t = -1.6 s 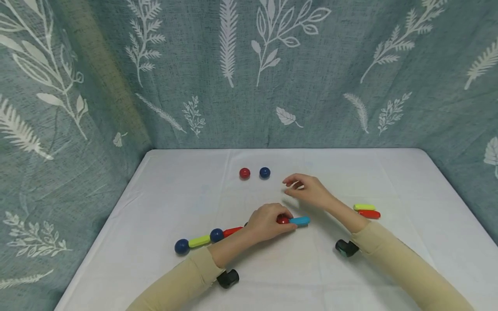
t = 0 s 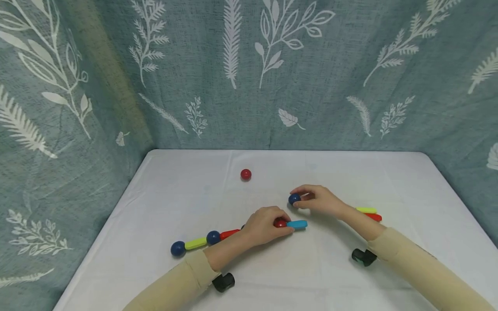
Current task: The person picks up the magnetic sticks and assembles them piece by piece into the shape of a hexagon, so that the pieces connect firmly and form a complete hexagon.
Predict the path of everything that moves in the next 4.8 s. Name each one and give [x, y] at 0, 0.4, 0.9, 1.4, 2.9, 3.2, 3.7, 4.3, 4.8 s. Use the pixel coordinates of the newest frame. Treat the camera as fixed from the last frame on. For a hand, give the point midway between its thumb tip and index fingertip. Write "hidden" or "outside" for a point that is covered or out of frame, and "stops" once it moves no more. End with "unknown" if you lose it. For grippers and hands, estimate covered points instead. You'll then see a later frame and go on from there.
magnetic stick and ball assembly: [233, 233] [230, 233] [230, 233] [233, 231] [240, 229] [240, 229] [242, 224] [241, 222] [253, 220]
blue magnetic ball: [294, 200] [309, 212] [308, 220] [308, 220] [307, 222] [306, 222] [307, 216] [308, 213] [314, 205]
left hand: [280, 225] [277, 223] [276, 223] [284, 220] [292, 221] [292, 220] [293, 215] [281, 212] [230, 219]
right hand: [282, 196] [297, 210] [297, 217] [297, 217] [347, 204] [349, 206] [334, 203] [292, 212] [296, 207]

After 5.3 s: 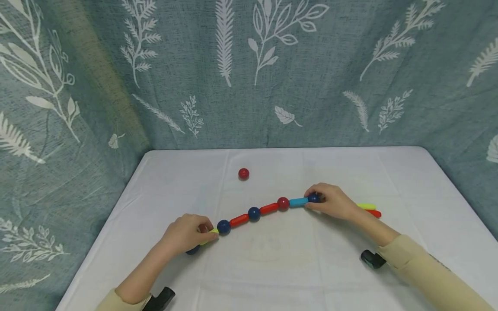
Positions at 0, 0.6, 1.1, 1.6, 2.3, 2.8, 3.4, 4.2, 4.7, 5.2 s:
magnetic stick and ball assembly: [254, 213] [258, 204] [265, 204] [266, 208] [256, 203] [254, 201] [251, 200] [251, 208] [252, 219] [253, 225]
blue magnetic ball: [314, 199] [313, 194] [314, 191] [312, 191] [310, 190] [307, 189] [307, 188] [302, 187] [296, 189] [292, 190]
left hand: [207, 232] [221, 229] [236, 239] [252, 211] [249, 201] [248, 204] [235, 255] [267, 259] [281, 260] [288, 256]
right hand: [294, 200] [293, 194] [293, 191] [291, 191] [289, 191] [286, 190] [286, 190] [282, 189] [276, 190] [272, 192]

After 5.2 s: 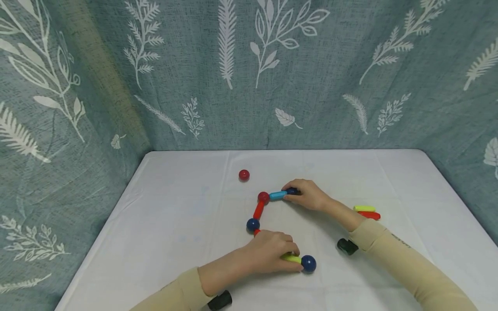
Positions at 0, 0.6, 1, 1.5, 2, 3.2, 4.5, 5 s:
magnetic stick and ball assembly: [253, 225] [253, 225] [254, 225] [253, 226] [252, 227] [248, 235] [238, 252] [236, 256]
blue magnetic ball: [292, 192] [292, 194] [293, 193] [293, 193] [291, 194] [283, 196] [259, 197] [252, 198]
yellow magnetic stick: [364, 208] [364, 208] [364, 208] [360, 205] [320, 200] [297, 197] [273, 198] [267, 198]
left hand: [288, 257] [278, 192] [282, 192] [281, 192] [280, 192] [271, 195] [260, 199] [253, 199]
right hand: [272, 193] [292, 191] [335, 200] [343, 204] [306, 198] [289, 196] [265, 188] [245, 174]

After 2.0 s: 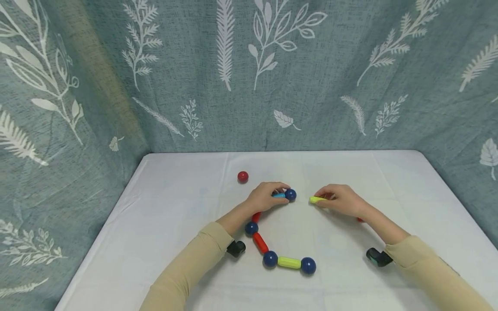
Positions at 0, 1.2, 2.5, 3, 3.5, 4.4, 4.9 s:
magnetic stick and ball assembly: [251, 228] [247, 236] [237, 253] [235, 258] [235, 258] [237, 255] [239, 254]
blue magnetic ball: [290, 195] [282, 197] [258, 198] [251, 199] [250, 199] [257, 200] [260, 199]
yellow magnetic stick: [319, 200] [296, 198] [272, 199] [266, 199] [265, 199] [271, 199] [275, 200]
red magnetic ball: [243, 177] [243, 177] [243, 177] [243, 177] [250, 179] [290, 195] [291, 196]
left hand: [279, 194] [270, 196] [259, 200] [252, 200] [252, 200] [258, 200] [261, 200]
right hand: [305, 199] [288, 197] [264, 189] [244, 176] [236, 180] [276, 194] [276, 196]

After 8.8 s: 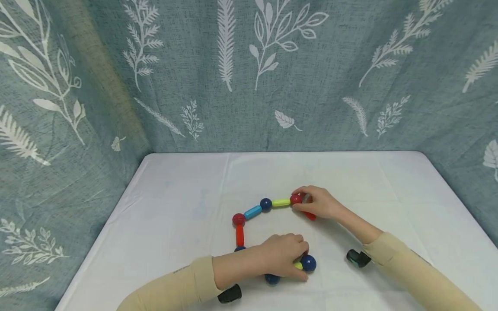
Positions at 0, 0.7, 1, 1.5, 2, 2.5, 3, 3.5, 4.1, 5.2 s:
magnetic stick and ball assembly: [240, 242] [245, 220] [244, 219] [269, 220] [274, 220] [280, 217] [289, 214] [290, 214] [291, 210] hidden
blue magnetic ball: [266, 205] [284, 190] [285, 192] [284, 197] [285, 198] [288, 195] [299, 188] [300, 188] [303, 185] hidden
yellow magnetic stick: [281, 203] [298, 194] [299, 198] [295, 206] [296, 207] [300, 203] [308, 198] [309, 197] [311, 195] hidden
red magnetic ball: [296, 200] [311, 197] [311, 202] [312, 204] [313, 205] [313, 207] hidden hidden hidden hidden
red magnetic stick: [309, 213] [317, 212] [312, 218] [304, 229] [303, 230] [308, 226] [315, 222] [315, 222] [316, 220] hidden
left hand: [295, 263] [288, 253] [286, 250] [286, 246] [276, 222] [248, 194] [259, 191] [257, 196] [259, 196] unknown
right hand: [283, 200] [302, 205] [299, 214] [294, 226] [289, 212] [290, 206] [299, 200] stops

